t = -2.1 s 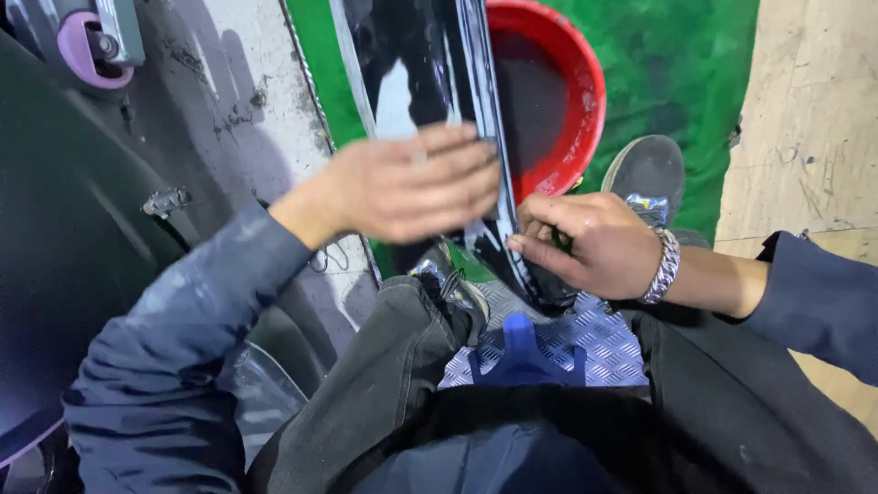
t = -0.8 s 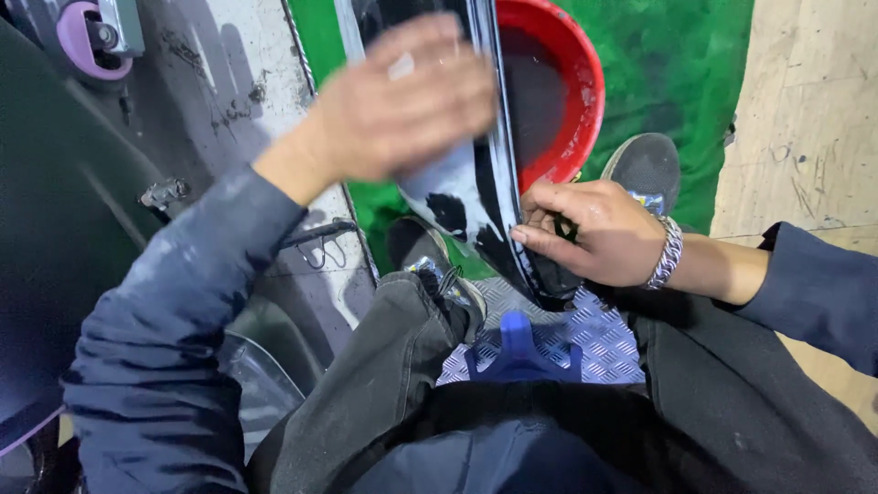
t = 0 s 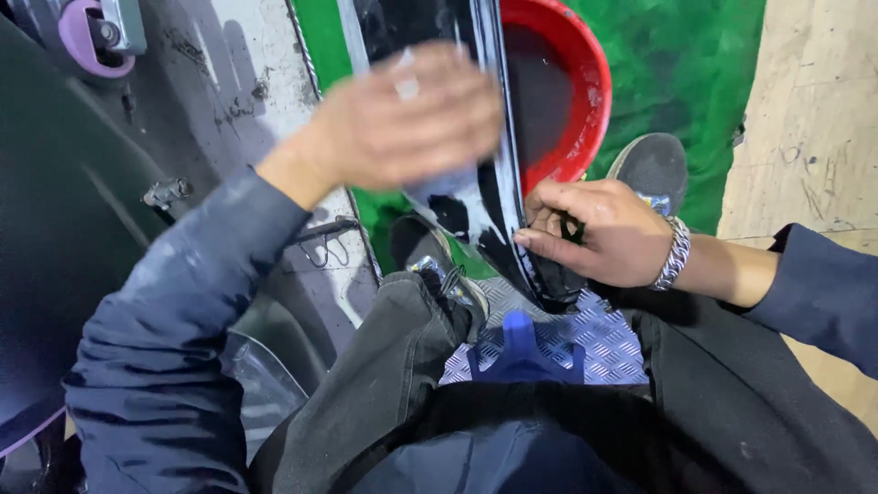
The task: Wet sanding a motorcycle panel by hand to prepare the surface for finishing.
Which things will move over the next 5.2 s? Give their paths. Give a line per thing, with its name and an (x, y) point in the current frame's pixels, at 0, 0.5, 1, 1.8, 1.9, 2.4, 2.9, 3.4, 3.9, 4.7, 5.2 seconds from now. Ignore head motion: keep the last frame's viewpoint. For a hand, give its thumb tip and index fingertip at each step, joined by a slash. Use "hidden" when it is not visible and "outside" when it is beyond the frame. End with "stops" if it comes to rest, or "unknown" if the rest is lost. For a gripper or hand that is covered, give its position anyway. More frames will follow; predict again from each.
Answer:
dark gray sandpaper piece: (467, 54) (459, 60) (457, 91) (448, 45) (455, 107) (472, 139) (444, 86) (437, 76) (436, 91) (441, 124) (440, 118)
glossy black motorcycle panel: (460, 189) (452, 158) (452, 177) (450, 153) (431, 70) (431, 90) (454, 154) (457, 165) (420, 48) (422, 74) (419, 78)
left hand: (485, 132)/(501, 123) (474, 98)/(489, 83) (475, 110)/(488, 123) (468, 113)/(482, 76) (483, 170)/(493, 142) (486, 190)/(501, 178) (466, 102)/(481, 85) (462, 119)/(471, 106) (465, 142)/(466, 149) (459, 175)/(474, 172) (451, 147)/(457, 162)

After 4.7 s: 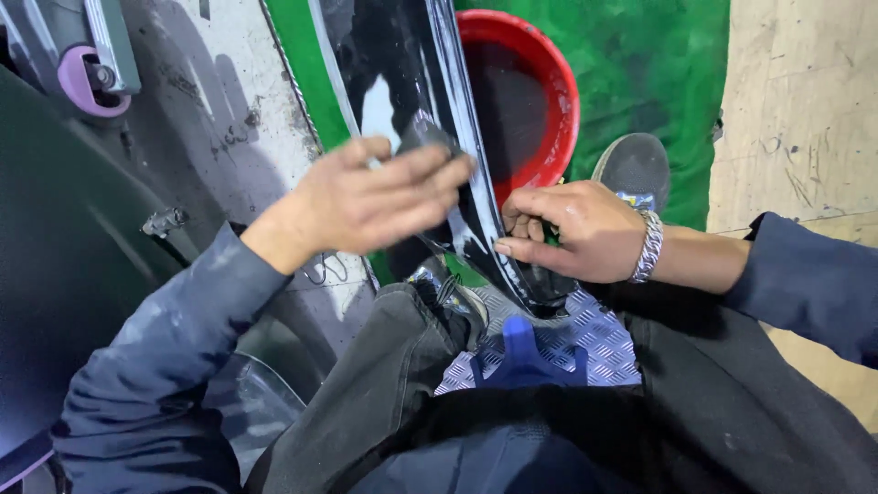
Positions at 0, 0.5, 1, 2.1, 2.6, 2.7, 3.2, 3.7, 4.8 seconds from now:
dark gray sandpaper piece: (428, 144) (427, 139) (406, 68) (442, 156) (440, 136) (428, 76) (439, 167) (442, 178) (443, 166)
glossy black motorcycle panel: (409, 99) (407, 102) (430, 164) (414, 110) (409, 98) (443, 192) (414, 118) (414, 126) (427, 123)
left hand: (447, 192)/(462, 188) (439, 165)/(445, 179) (421, 114)/(429, 108) (464, 213)/(474, 198) (455, 184)/(466, 174) (453, 146)/(464, 129) (461, 214)/(468, 202) (461, 228)/(469, 217) (470, 191)/(485, 189)
right hand: (508, 249)/(518, 232) (507, 245)/(518, 231) (508, 243)/(519, 228) (509, 246)/(521, 227) (509, 248)/(519, 231) (511, 246)/(521, 230) (504, 253)/(515, 231) (502, 253)/(512, 237) (514, 272)/(516, 250)

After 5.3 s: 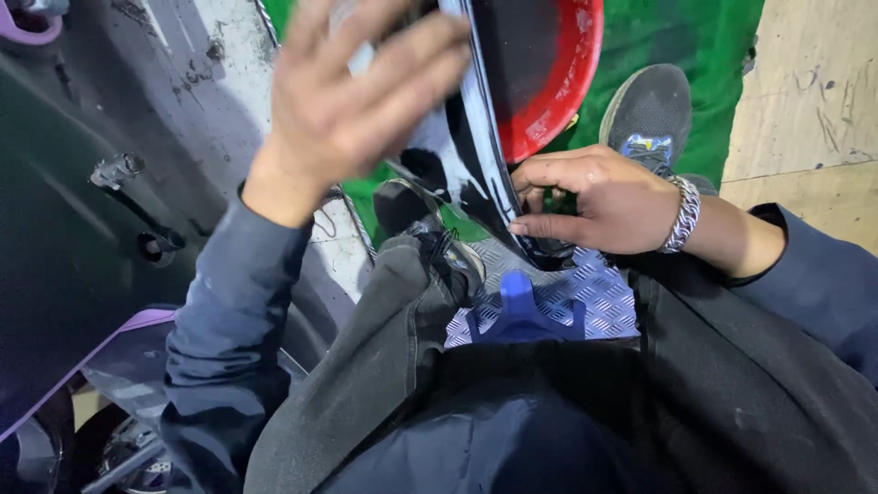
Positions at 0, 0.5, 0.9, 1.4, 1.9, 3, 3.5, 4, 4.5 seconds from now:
dark gray sandpaper piece: (418, 30) (437, 97) (448, 141) (463, 181) (443, 152) (458, 194) (448, 170) (444, 161) (465, 188)
glossy black motorcycle panel: (439, 130) (434, 94) (417, 71) (423, 74) (422, 85) stops

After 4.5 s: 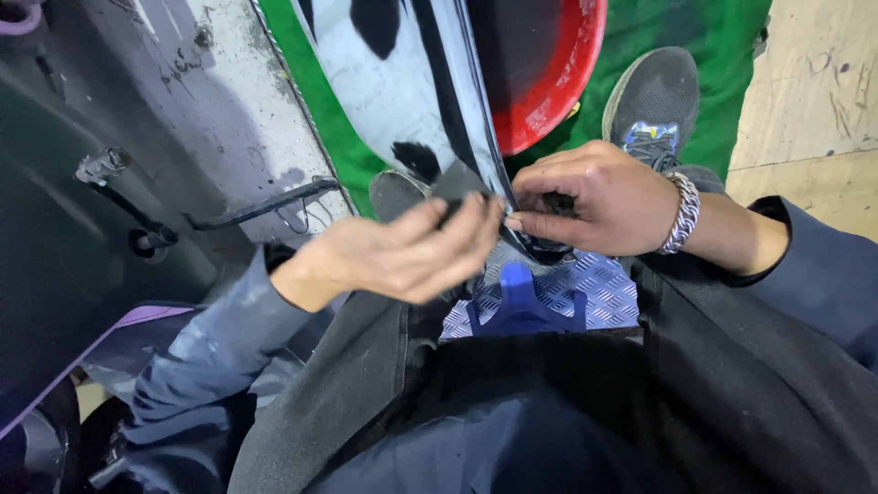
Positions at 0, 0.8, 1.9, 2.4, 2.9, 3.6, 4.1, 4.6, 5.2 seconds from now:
dark gray sandpaper piece: (458, 189) (457, 195) (453, 194) (436, 167) (432, 149) (458, 194) (433, 146) (437, 147) (455, 160)
left hand: (468, 219)/(496, 205) (466, 220)/(493, 212) (461, 195)/(487, 197) (464, 210)/(481, 196) (454, 199)/(483, 187) (468, 221)/(493, 212) (467, 189)/(485, 170) (449, 185)/(482, 166) (477, 192)/(489, 179)

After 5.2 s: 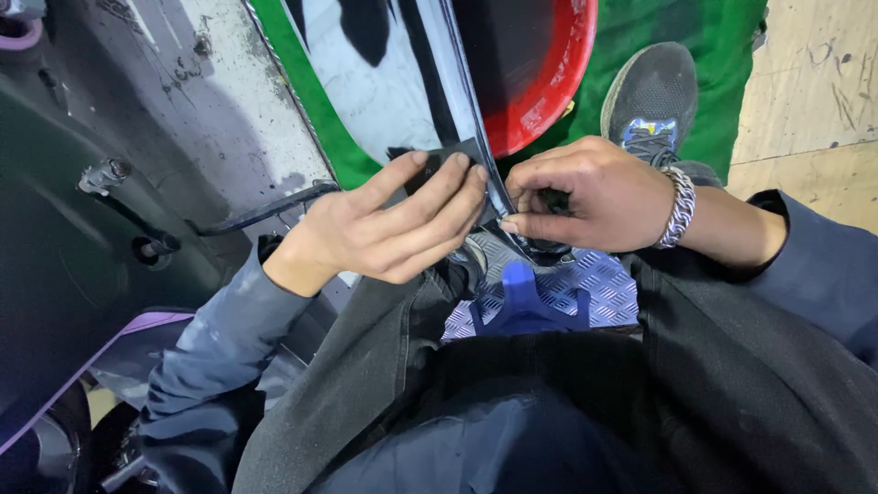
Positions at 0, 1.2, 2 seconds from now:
dark gray sandpaper piece: (447, 165) (470, 182) (465, 180)
left hand: (470, 195)/(482, 183) (477, 234)/(486, 212) (482, 212)/(494, 202)
right hand: (512, 229)/(522, 212) (530, 249)/(534, 232) (541, 247)/(537, 233)

